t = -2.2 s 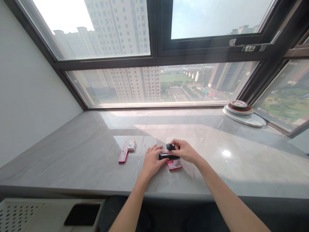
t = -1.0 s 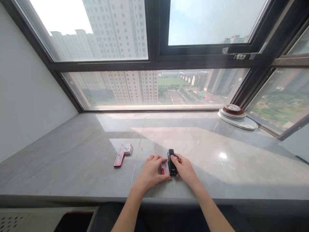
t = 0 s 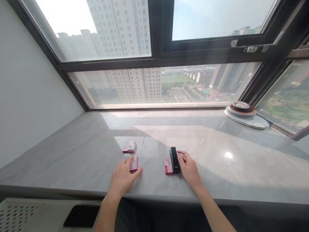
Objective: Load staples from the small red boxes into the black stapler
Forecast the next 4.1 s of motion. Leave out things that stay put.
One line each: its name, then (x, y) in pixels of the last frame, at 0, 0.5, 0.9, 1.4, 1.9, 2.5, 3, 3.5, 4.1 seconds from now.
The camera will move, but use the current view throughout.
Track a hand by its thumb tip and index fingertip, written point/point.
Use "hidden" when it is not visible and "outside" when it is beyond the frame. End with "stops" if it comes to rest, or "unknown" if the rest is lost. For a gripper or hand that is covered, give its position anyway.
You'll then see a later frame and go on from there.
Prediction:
black stapler: (175, 160) (174, 161) (174, 161) (174, 160) (174, 161) (174, 161) (174, 161) (174, 161) (195, 154)
small red staple box: (168, 166) (168, 166) (168, 166) (168, 166) (168, 166) (168, 166) (168, 166) (167, 174) hidden
small red staple box: (134, 163) (169, 166) (169, 165) (168, 169) (168, 169) (168, 169) (168, 169) (167, 172) hidden
small red staple box: (126, 148) (126, 148) (126, 148) (125, 153) (161, 164) (169, 165) (168, 165) (167, 166) (190, 159)
small white printed box: (132, 146) (132, 146) (132, 146) (132, 146) (132, 146) (132, 146) (132, 145) (166, 153) (185, 148)
left hand: (137, 167)/(133, 156) (170, 176)/(171, 161) (173, 175)/(170, 156) (126, 155)/(127, 147) (165, 174)/(162, 160) (176, 178)/(172, 158) (133, 144)/(131, 144) (163, 149)/(164, 153) (186, 147)/(182, 144)
right hand: (179, 154)/(177, 153) (177, 158)/(173, 159) (178, 158)/(174, 156) (177, 158)/(175, 154) (177, 158)/(175, 155) (177, 158)/(174, 158) (173, 176)/(182, 155) (170, 176)/(169, 158) (192, 168)/(191, 161)

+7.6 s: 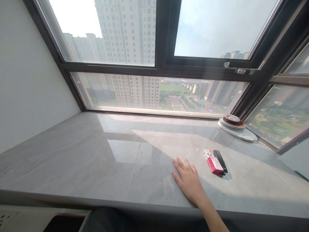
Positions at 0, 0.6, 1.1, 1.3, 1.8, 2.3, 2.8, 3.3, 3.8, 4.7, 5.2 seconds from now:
black stapler: (221, 162) (221, 162) (221, 162) (221, 162) (221, 162) (222, 161) (177, 159) (180, 164) (179, 166) (178, 166) (179, 164)
small red staple box: (216, 169) (216, 169) (216, 169) (216, 169) (216, 169) (216, 169) (171, 169) (160, 165) (150, 162) (150, 159) (154, 161)
small red staple box: (216, 168) (216, 168) (216, 168) (216, 168) (216, 168) (216, 168) (171, 167) (155, 159) (141, 152) (137, 150) (137, 150)
small red staple box: (216, 164) (216, 164) (216, 164) (216, 164) (216, 164) (216, 164) (171, 162) (159, 161) (141, 149) (127, 160) (127, 160)
small white printed box: (209, 154) (209, 154) (209, 154) (209, 154) (209, 154) (209, 154) (171, 151) (161, 151) (164, 147) stops

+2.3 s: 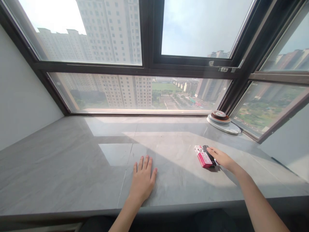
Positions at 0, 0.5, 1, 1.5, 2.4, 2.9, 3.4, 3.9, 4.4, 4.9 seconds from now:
black stapler: (210, 156) (169, 159) (171, 164) (171, 165) (170, 166) (170, 163) (160, 163) (155, 162) (166, 162) (167, 161)
small red staple box: (205, 164) (163, 169) (152, 166) (142, 164) (142, 161) (146, 162) (159, 180) (157, 178) (156, 176) (155, 178)
small red staple box: (205, 162) (163, 167) (147, 160) (132, 155) (128, 154) stops
small red staple box: (205, 159) (163, 162) (150, 163) (131, 152) (117, 166) stops
small white printed box: (199, 150) (162, 151) (150, 153) (151, 149) stops
left hand: (156, 170)/(153, 159) (152, 166)/(151, 157) (154, 164)/(145, 154) (134, 154)/(130, 148) (149, 165)/(148, 157) (149, 165)/(147, 154) (163, 184)/(162, 169) (159, 183)/(157, 167) (151, 183)/(154, 172) (155, 185)/(153, 175)
right hand: (208, 148)/(207, 150) (165, 155)/(166, 160) (170, 160)/(170, 160) (170, 162)/(171, 160) (168, 165)/(171, 160) (171, 165)/(170, 160) (164, 164)/(159, 159) (150, 159)/(150, 159) (188, 157)/(186, 156) (160, 173)/(162, 181)

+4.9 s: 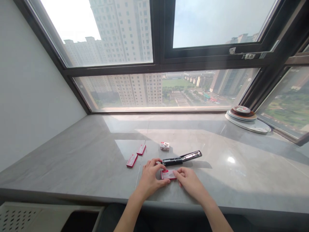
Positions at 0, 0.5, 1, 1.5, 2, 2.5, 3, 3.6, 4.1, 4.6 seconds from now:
black stapler: (180, 159) (180, 159) (180, 159) (180, 159) (180, 159) (180, 159) (180, 159) (180, 159) (180, 159) (171, 159)
small red staple box: (168, 175) (169, 175) (174, 173) stops
left hand: (169, 181)/(167, 171) (170, 183)/(167, 172) (168, 178)/(168, 168) (168, 181)/(168, 165) (168, 179)/(169, 165) (167, 178)/(167, 171) (167, 176)/(165, 167) (171, 170)/(171, 170) (174, 171)/(173, 164) (177, 174)/(175, 169)
right hand: (174, 171)/(176, 178) (176, 171)/(179, 179) (179, 171)/(184, 178) (183, 164)/(184, 167) (169, 160)/(169, 161) (167, 172)/(167, 174) (184, 169)/(185, 173) (192, 167)/(195, 170) (190, 155)/(189, 152) (170, 162)/(171, 159)

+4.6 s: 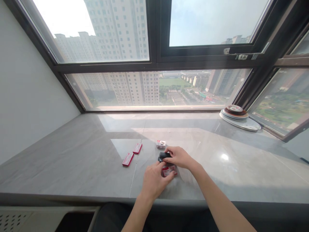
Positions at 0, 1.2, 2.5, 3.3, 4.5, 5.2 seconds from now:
black stapler: (167, 157) (172, 160) (168, 158) (130, 158) stops
small red staple box: (170, 171) hidden hidden hidden (123, 164) (123, 164)
small white printed box: (161, 144) (161, 144) (158, 149) (125, 151) stops
left hand: (172, 172)/(171, 167) (147, 156)/(145, 145) (161, 156)/(161, 147) (125, 157)/(128, 150) (166, 168)/(166, 156) unknown
right hand: (166, 160)/(167, 157) (170, 157)/(169, 152) (168, 154)/(168, 149) (129, 156)/(129, 153) (176, 165)/(175, 153) unknown

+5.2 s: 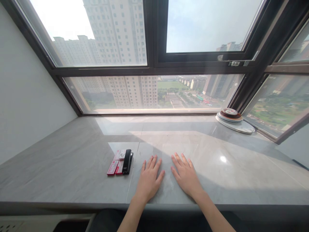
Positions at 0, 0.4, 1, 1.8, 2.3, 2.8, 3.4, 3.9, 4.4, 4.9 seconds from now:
black stapler: (127, 162) (127, 162) (127, 162) (127, 162) (127, 162) (127, 162) (127, 162) (127, 162) (128, 160) (165, 165)

